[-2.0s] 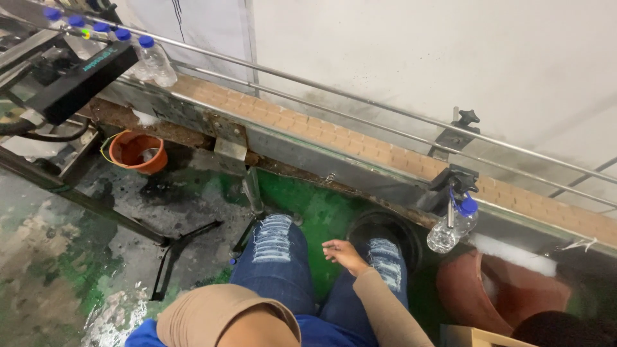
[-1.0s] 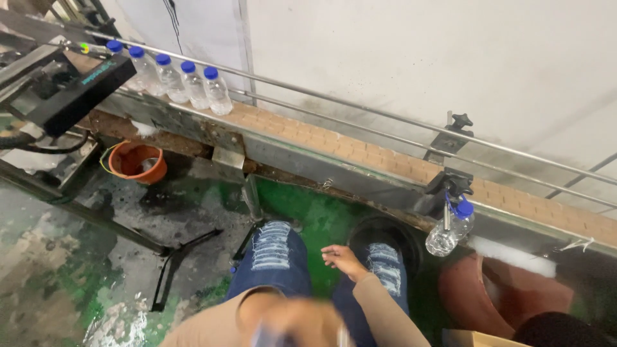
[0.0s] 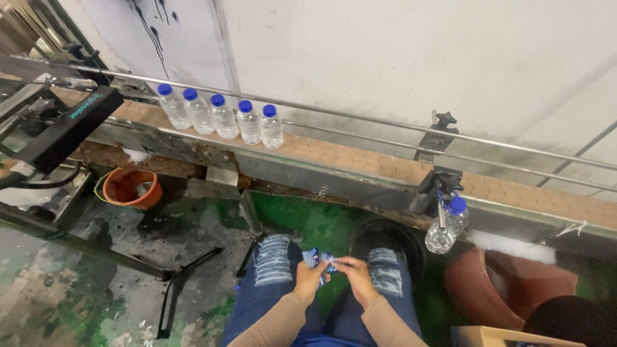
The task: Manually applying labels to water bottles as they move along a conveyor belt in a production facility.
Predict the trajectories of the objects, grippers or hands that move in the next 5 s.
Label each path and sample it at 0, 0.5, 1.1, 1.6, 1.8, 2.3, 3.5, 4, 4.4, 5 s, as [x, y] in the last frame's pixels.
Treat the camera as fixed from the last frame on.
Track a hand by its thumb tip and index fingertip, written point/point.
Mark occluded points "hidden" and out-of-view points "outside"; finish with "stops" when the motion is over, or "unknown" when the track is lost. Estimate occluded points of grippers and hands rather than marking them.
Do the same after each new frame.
stack of blue bottle labels: [316, 263] [325, 263] [331, 266] [332, 267] [331, 267] [318, 259] [319, 263] stops
blue sleeve label: [329, 261] [337, 215] [307, 116] [353, 144] [370, 150] [587, 176] stops
blue sleeve label: hidden hidden hidden hidden hidden hidden [476, 147] [581, 165] stops
left hand: [327, 260]/[328, 260] [336, 258]/[332, 270] [337, 272]/[341, 272] [338, 270]/[340, 271] [339, 269]/[339, 271] [327, 252]/[328, 253] [331, 259]/[327, 268] [328, 263]/[329, 266] [326, 259]/[324, 268] [325, 256]/[329, 262]
right hand: [332, 264]/[332, 261] [348, 215]/[348, 217] [323, 124]/[326, 125] [359, 160]/[360, 143] [363, 165]/[378, 147] [326, 246]/[339, 221] [446, 160]/[440, 151] [465, 122]/[463, 111] [397, 154]/[400, 161] [416, 145]/[450, 108]

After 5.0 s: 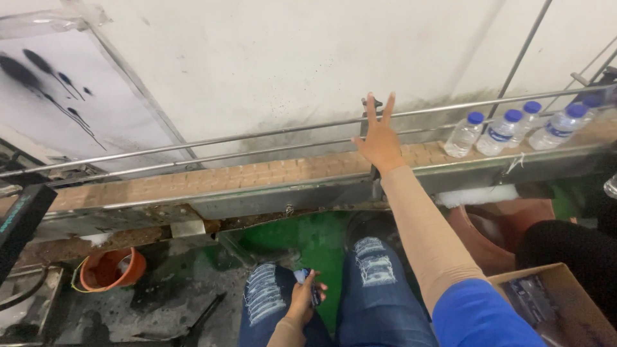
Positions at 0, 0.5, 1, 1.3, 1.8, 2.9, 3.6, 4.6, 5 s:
left hand: [314, 270]/[320, 274] [319, 272]/[319, 279] [329, 280]/[325, 275] stops
right hand: [355, 137]/[370, 94] [348, 133]/[358, 138] [339, 251]/[324, 253] [341, 246]/[318, 248] [339, 246]/[314, 252] [326, 259]/[312, 261] [327, 260]/[313, 260] [327, 262]/[313, 261] [324, 263]/[309, 263]

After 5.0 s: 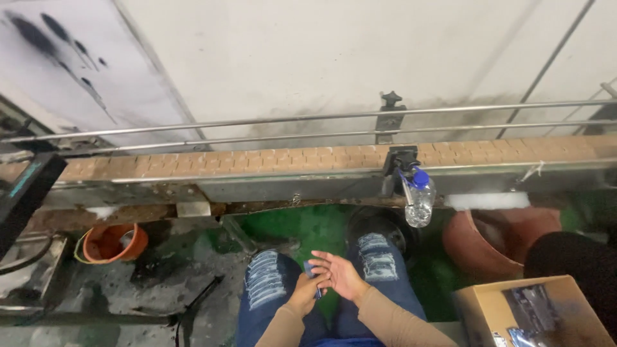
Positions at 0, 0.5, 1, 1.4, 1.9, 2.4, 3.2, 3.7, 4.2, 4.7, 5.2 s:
stack of blue bottle labels: [312, 273] [312, 275] [312, 273] [312, 273] [313, 274] [314, 272] [317, 273] [320, 272] [327, 272] [328, 279] [334, 283]
left hand: [331, 272]/[329, 273] [330, 273]/[329, 272] [331, 272]/[329, 272] [332, 273]/[330, 272] [331, 273]/[331, 273] [329, 266]/[330, 268] [331, 269]/[329, 273] [336, 270]/[335, 273] [341, 267]/[339, 285] [333, 276]/[342, 277] [345, 288]/[346, 288]
right hand: [327, 255]/[311, 253] [326, 255]/[311, 253] [327, 255]/[312, 253] [327, 254]/[312, 253] [327, 255]/[312, 253] [326, 254]/[317, 250] [379, 151]/[382, 142] [384, 147]/[387, 128] [384, 138]/[397, 132] [393, 124]/[403, 130] [397, 126]/[406, 119]

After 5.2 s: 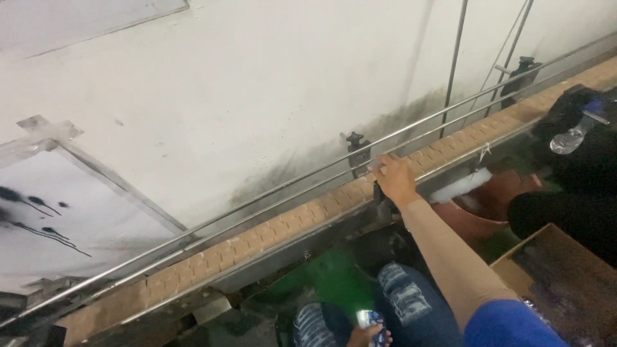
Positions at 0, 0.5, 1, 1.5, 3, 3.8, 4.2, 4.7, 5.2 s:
stack of blue bottle labels: [371, 324] [355, 326] [374, 339] [359, 331] [359, 331] outside [379, 343] outside [372, 346]
left hand: [383, 324]/[383, 323] [360, 321]/[367, 325] [383, 336]/[394, 342] [362, 324]/[371, 324] [370, 325]/[370, 328] outside outside outside outside
right hand: [371, 167]/[375, 158] [363, 200]/[366, 193] [369, 187]/[376, 191] [379, 180]/[381, 182] [374, 180]/[380, 188] stops

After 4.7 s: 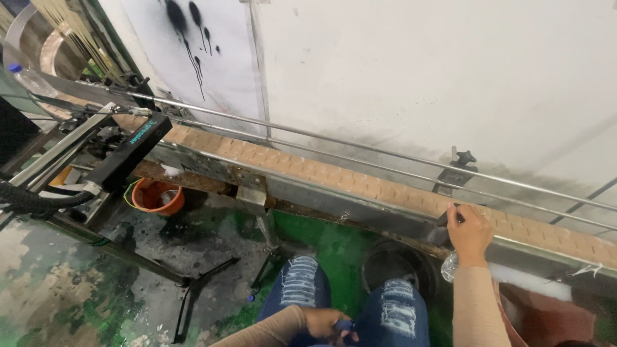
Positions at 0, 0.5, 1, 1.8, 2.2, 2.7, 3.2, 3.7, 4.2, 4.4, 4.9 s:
stack of blue bottle labels: [344, 329] [342, 318] [357, 290] [343, 301] [336, 307] [336, 309] [342, 309] [334, 304] stops
left hand: [346, 337]/[356, 340] [351, 335]/[344, 327] [364, 295]/[362, 294] [309, 315]/[322, 308] [354, 314]/[341, 315] [341, 316]/[347, 313] [346, 311]/[351, 313] [347, 315]/[345, 308] [347, 306]/[346, 312] stops
right hand: [452, 204]/[455, 217] [452, 204]/[454, 215] [452, 206]/[454, 217] [454, 206]/[454, 218] [444, 207]/[442, 212] [442, 209]/[444, 213] [440, 210]/[445, 220] [439, 207]/[445, 217] [431, 217]/[443, 202] [427, 221]/[442, 192] [432, 188]/[456, 160]

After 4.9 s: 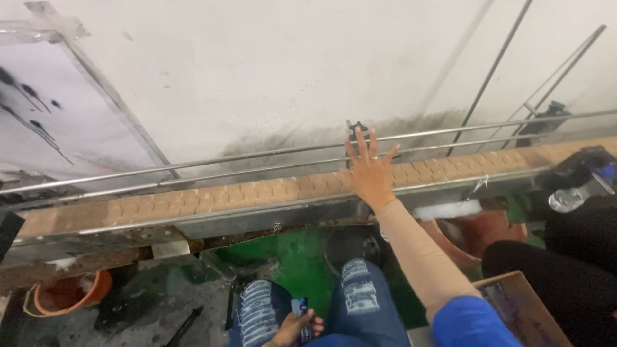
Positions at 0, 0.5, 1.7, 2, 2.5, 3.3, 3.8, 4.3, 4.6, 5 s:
right hand: [337, 171]/[345, 138] [347, 162]/[368, 133] [340, 177]/[346, 161] stops

